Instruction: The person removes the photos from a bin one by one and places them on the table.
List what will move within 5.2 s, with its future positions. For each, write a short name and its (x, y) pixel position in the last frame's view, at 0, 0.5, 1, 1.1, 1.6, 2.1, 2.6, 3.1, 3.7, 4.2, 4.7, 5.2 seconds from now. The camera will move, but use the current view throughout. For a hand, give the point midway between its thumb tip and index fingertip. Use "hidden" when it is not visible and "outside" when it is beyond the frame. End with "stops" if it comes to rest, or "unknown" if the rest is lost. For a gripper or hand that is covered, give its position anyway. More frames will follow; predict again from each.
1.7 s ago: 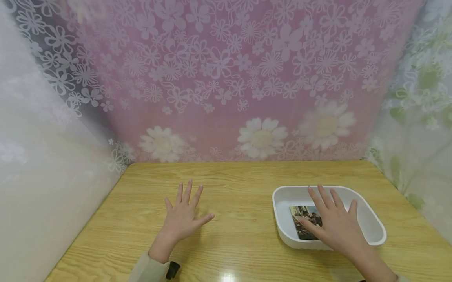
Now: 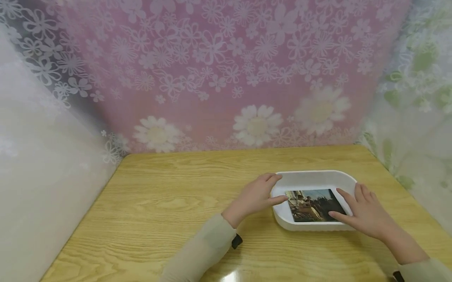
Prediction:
photo of an outdoor scene with blue sky: (315, 205) (315, 205) (317, 205) (316, 204) (318, 202) (319, 202) (319, 204) (316, 203) (305, 166) (259, 164) (241, 180) (237, 187)
left hand: (290, 186) (309, 194) (302, 206) (301, 206) (304, 204) (305, 201) (308, 198) (307, 189) (296, 172) (256, 169) (239, 181) (236, 190)

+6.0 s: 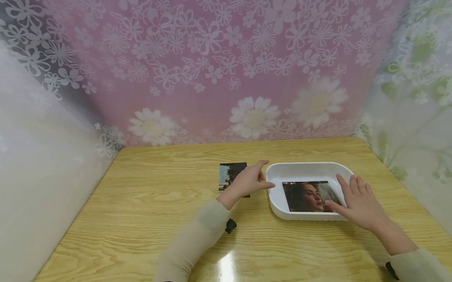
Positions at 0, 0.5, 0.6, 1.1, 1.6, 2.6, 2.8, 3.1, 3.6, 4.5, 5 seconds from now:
close-up photo of a woman's face: (309, 197) (309, 197) (309, 197) (311, 196) (313, 195) (314, 195) (310, 192) (299, 178) (267, 165) (198, 176) (194, 178)
left hand: (277, 173) (311, 186) (313, 190) (309, 197) (308, 195) (311, 185) (306, 178) (291, 168) (260, 169) (197, 180) (193, 182)

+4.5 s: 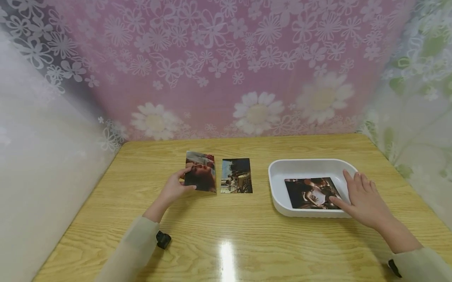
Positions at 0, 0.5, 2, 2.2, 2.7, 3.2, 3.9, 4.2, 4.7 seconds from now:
close-up photo of a woman's face: (201, 172) (197, 173) (193, 179) stops
left hand: (200, 176) (195, 177) (198, 178) (215, 175) (276, 171) (311, 179) (306, 191) (302, 195) (302, 195)

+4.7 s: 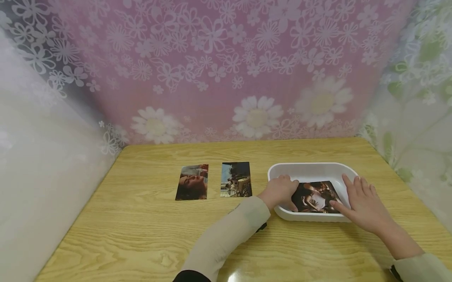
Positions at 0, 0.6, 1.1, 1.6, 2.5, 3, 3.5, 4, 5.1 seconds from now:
photo of an embracing couple: (314, 197) (315, 197) (317, 197) (316, 196) (316, 197) (315, 197) (310, 171) (275, 160) (152, 182)
left hand: (302, 199) (300, 199) (304, 193) (305, 189) (306, 188) (306, 187) (299, 167) (268, 163) (150, 184)

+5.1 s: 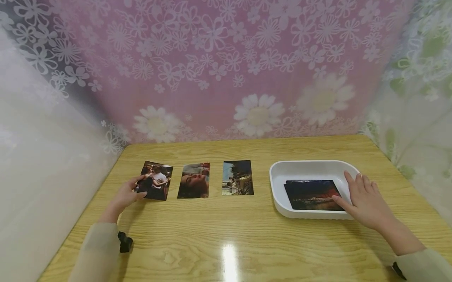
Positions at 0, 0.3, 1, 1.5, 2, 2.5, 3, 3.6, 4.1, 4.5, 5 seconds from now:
left hand: (152, 182) (156, 185) (166, 180) (247, 175) (298, 182) (311, 188) (304, 191) (302, 194) (306, 192) (312, 189) (310, 182)

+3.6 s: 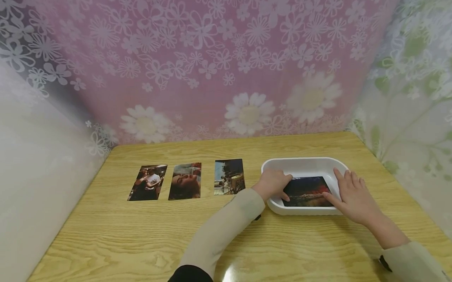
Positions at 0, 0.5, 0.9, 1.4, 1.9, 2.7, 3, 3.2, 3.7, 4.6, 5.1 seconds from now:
dark photo of a night landscape: (307, 192) (307, 191) (309, 191) (307, 190) (305, 181) (220, 171) (181, 196) (156, 212) (132, 226) stops
left hand: (293, 191) (297, 189) (303, 186) (301, 179) (298, 172) (218, 177) (178, 202) (153, 217) (129, 232) (129, 236) (151, 209)

